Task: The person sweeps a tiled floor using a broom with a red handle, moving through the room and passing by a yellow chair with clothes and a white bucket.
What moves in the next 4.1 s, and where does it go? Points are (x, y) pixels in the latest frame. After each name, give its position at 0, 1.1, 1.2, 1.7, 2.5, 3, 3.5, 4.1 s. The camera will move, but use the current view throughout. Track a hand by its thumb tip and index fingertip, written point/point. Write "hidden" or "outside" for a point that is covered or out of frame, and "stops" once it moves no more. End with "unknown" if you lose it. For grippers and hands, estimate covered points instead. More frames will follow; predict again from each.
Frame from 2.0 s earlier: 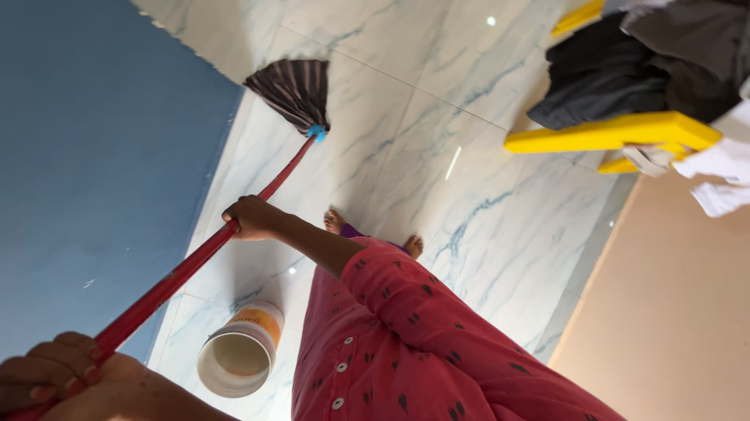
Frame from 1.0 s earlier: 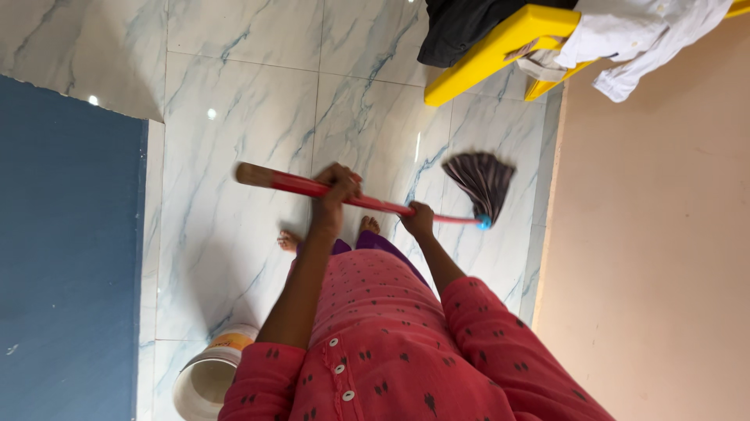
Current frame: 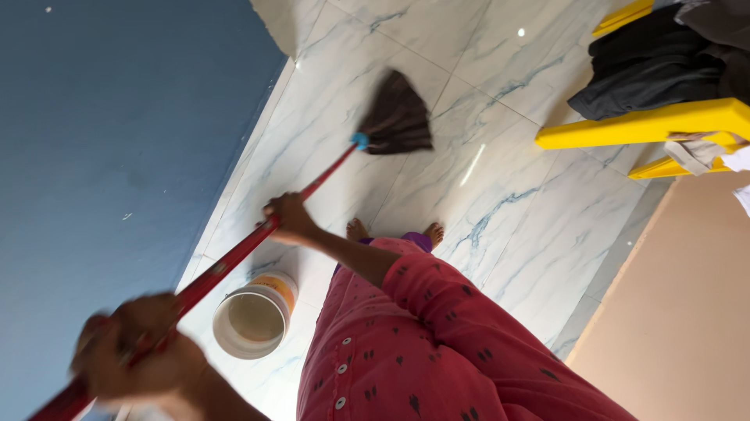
red-handled mop with striped cloth head: (260, 234) (380, 221) (413, 221) (511, 276) (417, 264) (237, 368) (236, 412) (382, 315)
left hand: (104, 329)/(135, 346) (279, 233)/(279, 253) (335, 216)/(328, 237) (522, 235)/(508, 245) (386, 332)/(379, 352) outside outside (284, 401)/outside
right hand: (262, 226)/(279, 225) (373, 220)/(376, 215) (401, 219)/(406, 217) (485, 273)/(492, 276) (402, 235)/(411, 240) (251, 336)/(256, 331) (257, 391)/(253, 390) (382, 294)/(384, 293)

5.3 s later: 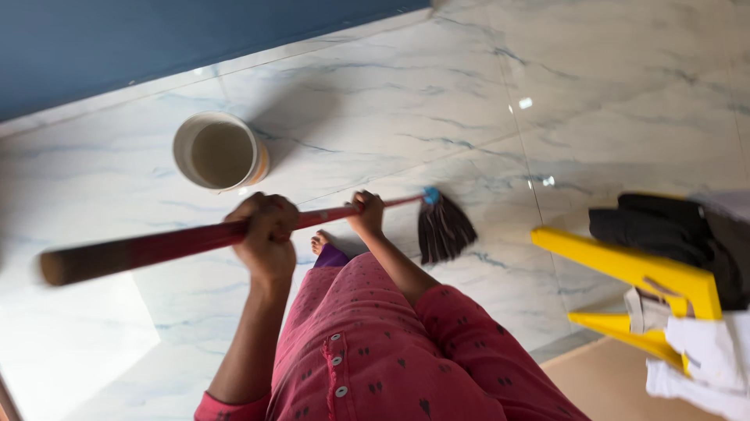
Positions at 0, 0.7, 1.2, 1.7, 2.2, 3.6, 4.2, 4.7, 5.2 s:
red-handled mop with striped cloth head: (337, 213) (215, 265) (308, 162) (435, 88) (399, 90) (281, 110) (379, 71) (301, 111) (237, 119)
left hand: (275, 215)/(268, 236) outside (194, 249)/(220, 257) (383, 87)/(383, 99) (375, 85)/(371, 101) (209, 171)/(232, 196) (328, 89)/(331, 105) (282, 143)/(290, 162) (194, 144)/(211, 152)
right hand: (347, 205)/(359, 212) (235, 261)/(237, 256) (318, 174)/(317, 170) (434, 103)/(438, 102) (391, 96)/(404, 98) (291, 121)/(295, 122) (385, 80)/(387, 82) (298, 135)/(303, 130) (237, 146)/(243, 145)

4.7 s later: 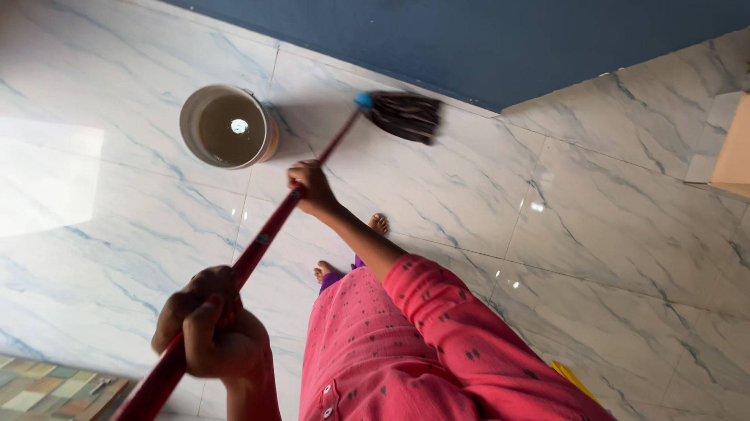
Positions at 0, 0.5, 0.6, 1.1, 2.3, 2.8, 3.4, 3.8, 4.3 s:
red-handled mop with striped cloth head: (289, 202) (221, 182) (230, 175) (350, 170) (278, 288) (188, 359) (349, 305) (456, 294) (418, 315)
left hand: (211, 304)/(207, 327) (114, 274)/(126, 290) (93, 264)/(107, 285) (240, 202)/(239, 231) (199, 415)/outside outside (234, 376)/(240, 388) (413, 297)/(406, 311) (381, 360)/(369, 383)
right hand: (290, 188)/(297, 187) (224, 172)/(229, 174) (234, 167)/(239, 170) (350, 161)/(352, 165) (289, 250)/(286, 246) (221, 318)/(214, 318) (355, 282)/(356, 284) (454, 278)/(456, 282) (413, 286)/(419, 290)

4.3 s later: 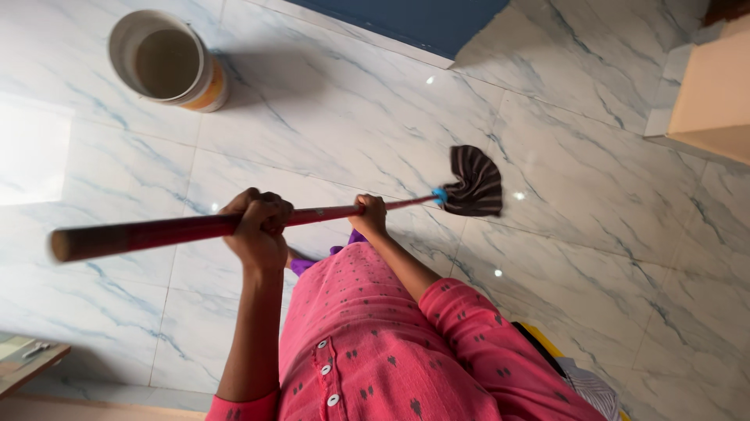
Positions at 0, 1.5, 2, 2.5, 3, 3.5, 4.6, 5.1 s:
red-handled mop with striped cloth head: (342, 212) (162, 297) (325, 267) (381, 284) (249, 303) (22, 388) (261, 310) (367, 319)
left hand: (270, 209)/(254, 229) outside (212, 286)/(216, 295) (332, 282)/(321, 297) outside outside (86, 357)/(111, 368) (319, 318)/(312, 334)
right hand: (353, 208)/(359, 211) (193, 281)/(191, 283) (337, 257)/(340, 258) (385, 270)/(393, 275) (272, 265)/(281, 266) (89, 341)/(92, 335) (282, 286)/(283, 288) (367, 301)/(377, 304)

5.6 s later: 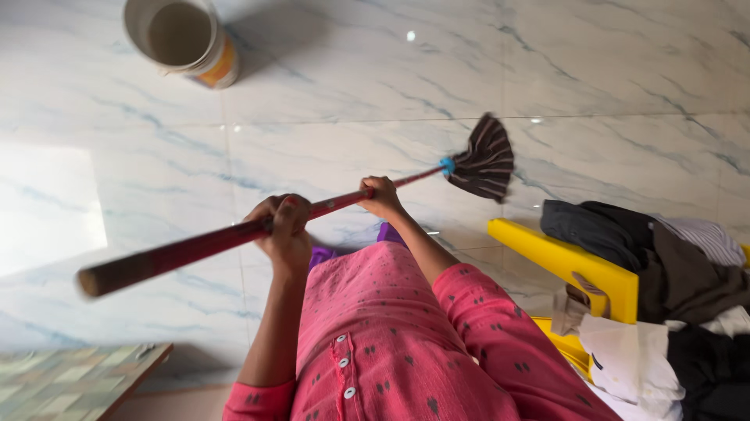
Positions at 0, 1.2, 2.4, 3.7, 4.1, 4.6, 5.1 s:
red-handled mop with striped cloth head: (349, 199) (152, 317) (387, 271) (232, 146) (264, 182) (344, 336) (323, 388)
left hand: (290, 201)/(279, 227) outside (350, 237)/(355, 241) (23, 107)/(25, 140) (69, 91)/(76, 127) (322, 348)/(321, 346) outside/(323, 406)
right hand: (357, 198)/(366, 196) (187, 303)/(198, 296) (374, 263)/(382, 268) (240, 148)/(249, 151) (269, 181)/(272, 182) (346, 307)/(349, 314) (322, 342)/(325, 348)

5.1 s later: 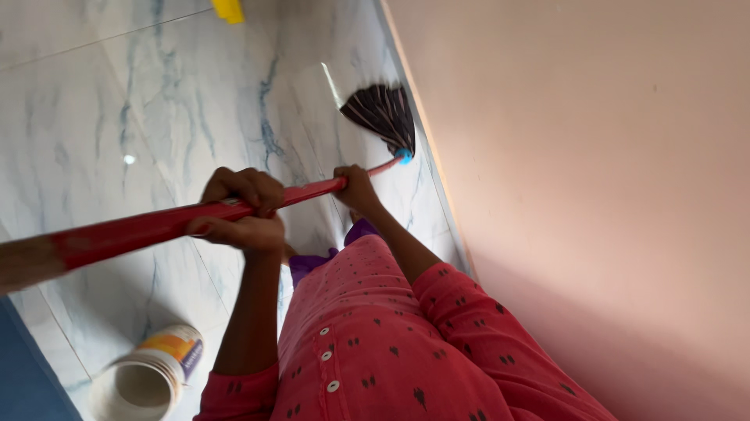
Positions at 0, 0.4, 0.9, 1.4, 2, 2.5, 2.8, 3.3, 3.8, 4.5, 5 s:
red-handled mop with striped cloth head: (325, 187) (330, 245) (199, 245) (60, 392) (117, 420) (276, 313) (310, 328) (167, 391) outside outside (322, 345)
left hand: (199, 230)/(252, 203) (283, 217)/(273, 234) (72, 272)/(65, 291) outside outside (180, 380)/(186, 399) (257, 384)/(241, 398) outside outside outside (238, 407)/outside
right hand: (333, 189)/(339, 183) (343, 248)/(347, 248) (224, 235)/(246, 237) (95, 371)/(114, 356) (155, 380)/(157, 379) (302, 283)/(304, 279) (334, 293)/(339, 291) (207, 332)/(215, 329) outside (234, 382)/(232, 374) (338, 316)/(342, 310)

